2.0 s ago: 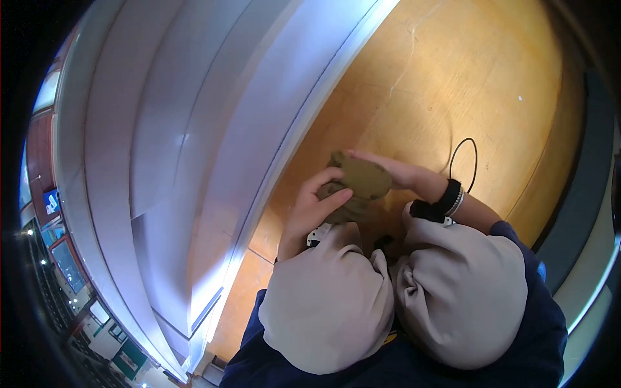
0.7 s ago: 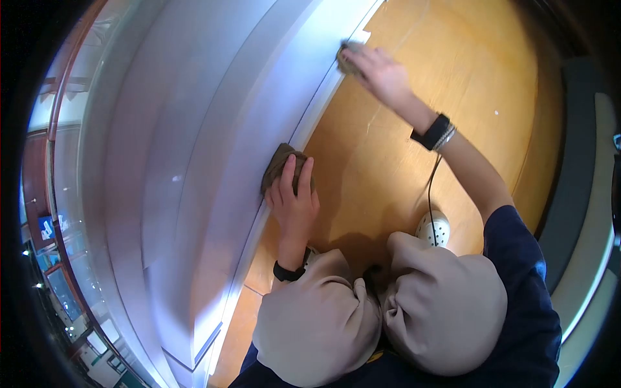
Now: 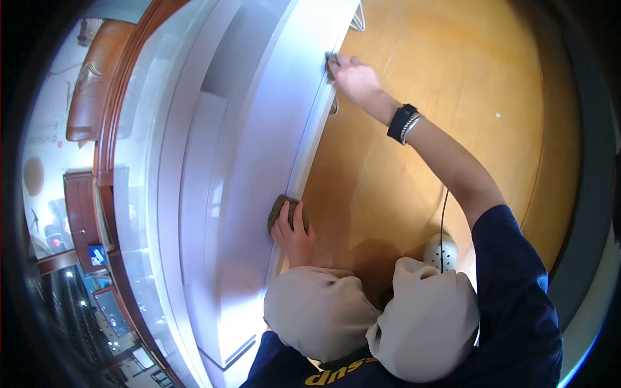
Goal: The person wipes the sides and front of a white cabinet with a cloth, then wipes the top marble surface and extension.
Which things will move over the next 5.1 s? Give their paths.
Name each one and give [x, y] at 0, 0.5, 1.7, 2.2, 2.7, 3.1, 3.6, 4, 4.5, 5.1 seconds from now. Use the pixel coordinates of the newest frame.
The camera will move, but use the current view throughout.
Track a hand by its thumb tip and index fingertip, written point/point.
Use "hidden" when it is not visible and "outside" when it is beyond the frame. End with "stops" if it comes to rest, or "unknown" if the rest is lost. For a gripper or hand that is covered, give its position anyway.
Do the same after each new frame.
olive green cloth: [286, 211] [283, 211] [314, 143] [309, 149] [225, 112] [213, 159] [205, 185] stops
olive green cloth: [333, 66] [327, 65] hidden outside [266, 31] [256, 56] [257, 48] [261, 60] outside [270, 36]
left hand: [305, 221]/[302, 204] [307, 218]/[299, 203] [319, 149]/[322, 130] [317, 153]/[314, 130] [266, 143]/[256, 120] [233, 178]/[230, 155] [219, 196]/[211, 190] [225, 199]/[221, 193] [223, 200]/[218, 191] [221, 197]/[214, 190]
right hand: [338, 75]/[336, 64] [336, 81]/[336, 77] [263, 22]/[260, 15] outside [236, 81]/[232, 81] [240, 99]/[233, 100] [227, 99]/[209, 94] [224, 63]/[229, 56] outside [236, 39]/[239, 36]

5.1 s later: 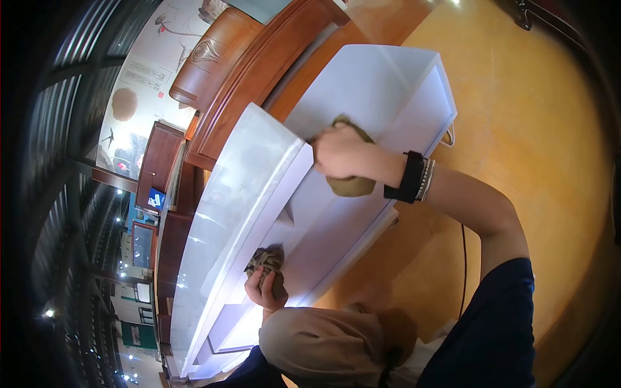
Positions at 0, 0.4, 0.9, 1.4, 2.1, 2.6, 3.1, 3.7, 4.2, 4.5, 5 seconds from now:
olive green cloth: [267, 266] [268, 265] [267, 264] [270, 263] [314, 210] [312, 202] stops
olive green cloth: [351, 169] [406, 73] [400, 101] [348, 159] [395, 101] [363, 157] [365, 134] [420, 116] [372, 162] [401, 125] [358, 141]
left hand: [277, 276]/[273, 273] [276, 276]/[270, 273] [279, 274]/[274, 272] [279, 274]/[276, 265] [316, 219]/[318, 191] [320, 219]/[329, 198] [318, 217]/[327, 196] stops
right hand: [322, 164]/[327, 157] [396, 48]/[401, 46] [378, 94]/[382, 81] [310, 195]/[310, 179] [383, 75]/[386, 69] [333, 154]/[330, 147] [352, 108]/[347, 99] [405, 89]/[396, 76] [348, 144]/[341, 137] [369, 94]/[369, 91] [335, 180]/[322, 168]

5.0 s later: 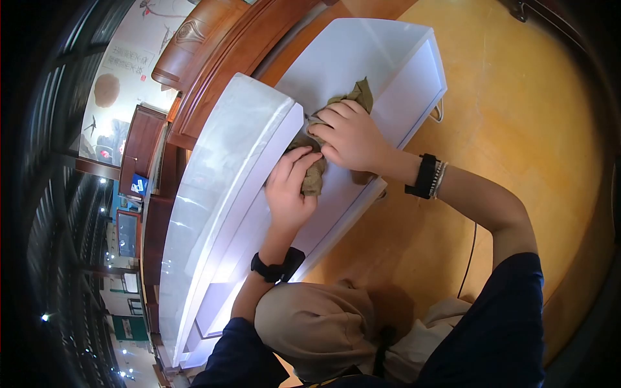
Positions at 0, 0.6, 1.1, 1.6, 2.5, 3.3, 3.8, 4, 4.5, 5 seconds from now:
olive green cloth: [352, 105] [417, 72] [416, 66] [428, 55] [441, 100] [448, 108] [436, 122] [434, 126] [413, 143] [395, 174]
right hand: [328, 142]/[315, 130] [402, 42]/[399, 34] [409, 63]/[423, 49] [424, 65]/[429, 48] [447, 108]/[442, 92] [449, 79]/[443, 76] [449, 92]/[445, 103] [444, 93]/[440, 103] [416, 114]/[407, 116] [395, 150]/[390, 158]

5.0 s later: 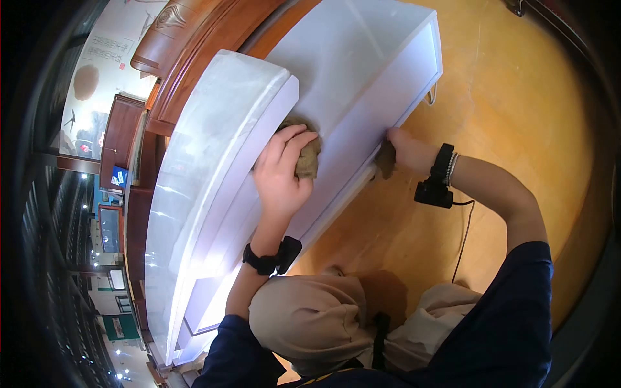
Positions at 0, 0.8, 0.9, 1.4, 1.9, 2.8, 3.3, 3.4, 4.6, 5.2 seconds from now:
olive green cloth: [303, 149] [301, 150] [301, 151] [303, 150] [302, 154] [336, 217] [339, 216] [339, 216] [340, 216] [338, 222]
olive green cloth: [385, 157] [408, 151] [403, 165] [378, 199] [369, 179] [356, 195] [381, 169] [372, 181] [397, 178] [387, 176]
left hand: [300, 161]/[312, 138] [298, 162]/[311, 138] [297, 164]/[310, 138] [301, 160]/[312, 137] [300, 165]/[308, 142] [347, 239]/[354, 224] [344, 241]/[354, 223] [345, 241]/[354, 223] [342, 242]/[354, 226] [340, 244]/[351, 231]
right hand: [386, 132]/[381, 140] [405, 120]/[414, 103] [398, 138]/[403, 117] [374, 191]/[357, 179] [385, 194]/[367, 177] [372, 211]/[355, 190] [392, 185]/[374, 165] [381, 198]/[365, 177] [393, 154]/[392, 155] [388, 156]/[384, 158]

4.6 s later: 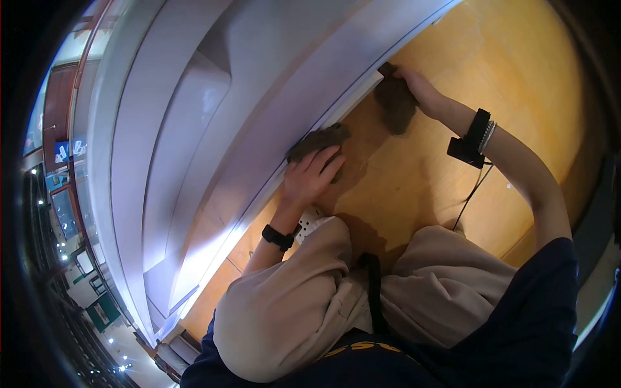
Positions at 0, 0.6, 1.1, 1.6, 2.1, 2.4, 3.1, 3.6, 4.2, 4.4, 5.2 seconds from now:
olive green cloth: [393, 99] [386, 96] [385, 108] [393, 106] [393, 65] [408, 59] [402, 55] [389, 58] [363, 67] [358, 57] [381, 60]
right hand: [393, 70]/[387, 71] [392, 70]/[382, 73] [379, 95]/[383, 71] [390, 77]/[396, 49] [408, 83]/[387, 52] [419, 70]/[406, 38] [413, 70]/[397, 43] unknown

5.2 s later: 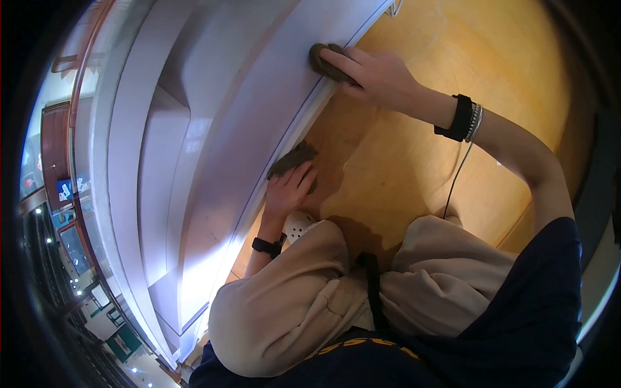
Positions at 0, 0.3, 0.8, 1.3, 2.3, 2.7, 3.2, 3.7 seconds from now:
olive green cloth: [293, 160] [294, 162] [224, 151] [231, 141] [230, 153] [231, 138] stops
olive green cloth: [331, 63] [320, 60] [219, 84] [229, 56] [274, 10] [272, 37] [314, 12] outside
left hand: [304, 185]/[313, 170] [305, 186]/[315, 173] [235, 162]/[232, 159] [230, 149]/[227, 137] [235, 153]/[233, 139] [228, 156]/[232, 137] unknown
right hand: [346, 79]/[326, 47] [320, 55]/[307, 13] [237, 93]/[215, 82] [239, 61]/[245, 47] [209, 96]/[221, 60] [211, 64]/[234, 27] unknown

